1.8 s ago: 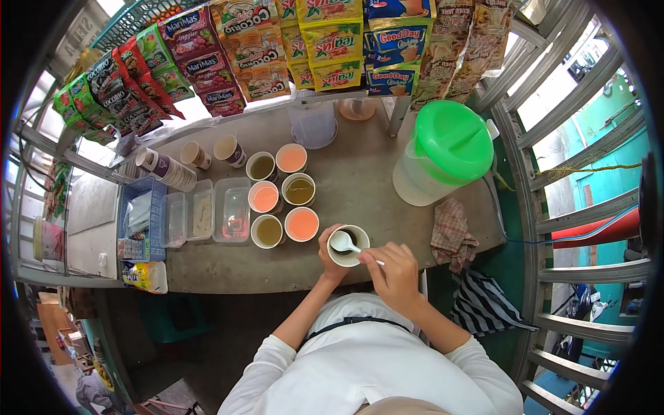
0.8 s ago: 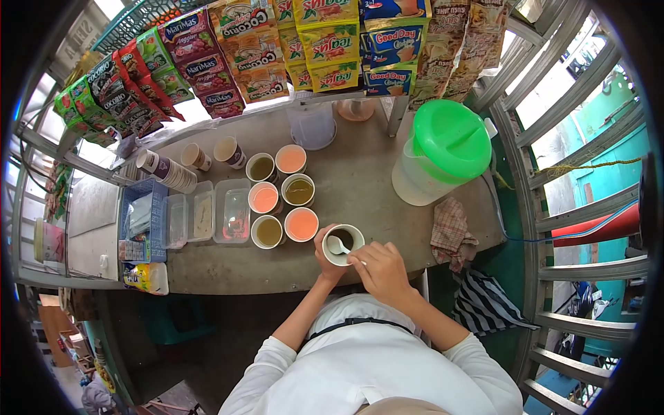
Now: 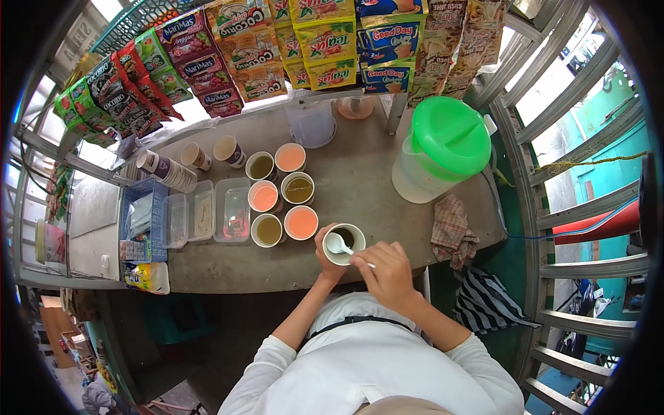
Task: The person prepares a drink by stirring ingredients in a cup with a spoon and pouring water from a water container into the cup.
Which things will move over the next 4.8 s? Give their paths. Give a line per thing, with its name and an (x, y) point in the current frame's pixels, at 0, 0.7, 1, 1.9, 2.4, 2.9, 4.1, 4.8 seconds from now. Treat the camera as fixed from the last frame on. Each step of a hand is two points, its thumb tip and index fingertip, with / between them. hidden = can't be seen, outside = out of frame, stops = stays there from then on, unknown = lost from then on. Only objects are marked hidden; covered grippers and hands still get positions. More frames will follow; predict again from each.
white paper cup: (344, 245) (342, 245) (341, 246) (340, 250) (339, 251) (341, 253) (356, 255) (355, 256)
white plastic spoon: (347, 249) (343, 249) (340, 250) (341, 256) (342, 258) (346, 261) (362, 258) (359, 261)
left hand: (362, 246)/(329, 227) (360, 247)/(328, 228) (359, 249)/(327, 228) (357, 249)/(328, 228) (357, 251)/(327, 232) (354, 251)/(326, 235) (354, 250)/(343, 239) (354, 251)/(343, 240)
right hand: (355, 261)/(355, 261) (354, 257)/(354, 260) (348, 260)/(350, 261) (351, 273)/(354, 271) (350, 273)/(353, 272) (356, 275)/(358, 275) (370, 267)/(373, 267) (369, 274)/(372, 272)

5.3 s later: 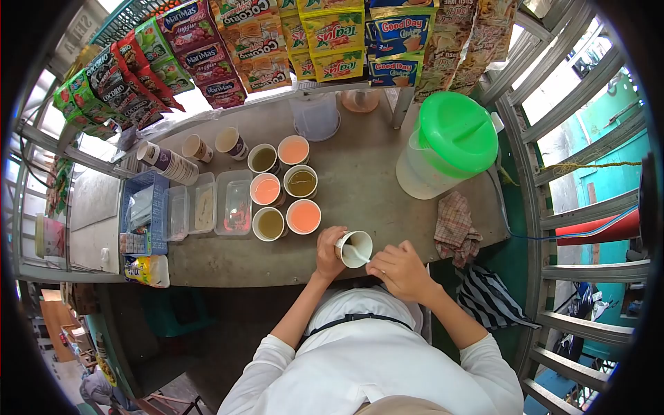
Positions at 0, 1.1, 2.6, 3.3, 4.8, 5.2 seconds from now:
right hand: (370, 273)/(373, 271) (377, 272)/(378, 270) (376, 262)/(375, 266) (377, 261)/(376, 263) (372, 281)/(371, 278) (373, 275)/(373, 271)

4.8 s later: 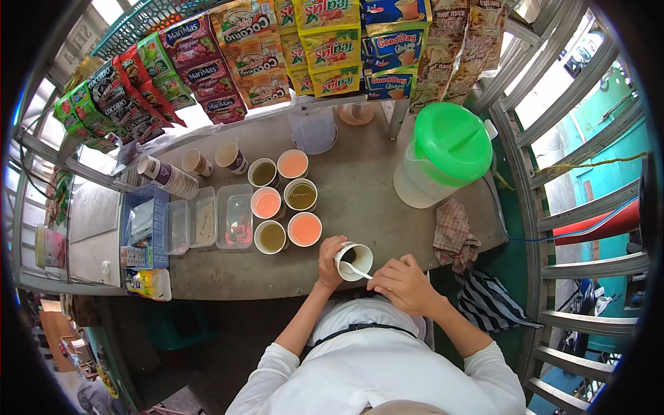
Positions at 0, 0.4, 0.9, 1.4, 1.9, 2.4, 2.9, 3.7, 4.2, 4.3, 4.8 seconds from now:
white paper cup: (354, 261) (356, 262) (353, 261) (353, 261) (357, 258) (360, 255) (360, 257) (369, 249) stops
white plastic spoon: (357, 271) (362, 263) (357, 269) (355, 271) (364, 257) (359, 257) (363, 257) (375, 250) stops
left hand: (355, 254)/(341, 245) (354, 254)/(342, 245) (355, 254)/(340, 244) (354, 252)/(340, 243) (356, 253)/(346, 240) (359, 257)/(350, 237) (360, 261)/(351, 239) (370, 253)/(361, 232) (370, 255)/(361, 233) unknown
right hand: (374, 289)/(373, 287) (375, 284)/(375, 279) (374, 290)/(371, 284) (373, 292)/(367, 286) (374, 270)/(370, 268) (371, 266)/(367, 264) (372, 270)/(368, 268) (386, 260)/(380, 258) stops

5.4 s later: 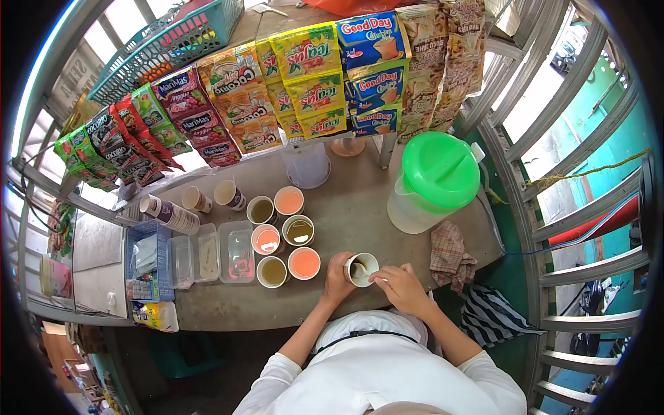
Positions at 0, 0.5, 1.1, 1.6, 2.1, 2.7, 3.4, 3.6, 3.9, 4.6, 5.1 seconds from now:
white plastic spoon: (365, 271) (366, 278) (368, 283) (365, 285) (367, 279) (368, 272) (367, 280) (370, 279) (371, 277) (371, 272) (368, 269)
right hand: (378, 281)/(373, 281) (377, 289)/(375, 288) (377, 295)/(374, 293) (375, 293)/(371, 293) (378, 287)/(374, 287) (378, 283)/(374, 284) (378, 290)/(374, 289) (378, 291)/(376, 291) (379, 289)/(376, 288) (378, 283)/(376, 283) (378, 278)/(375, 279)

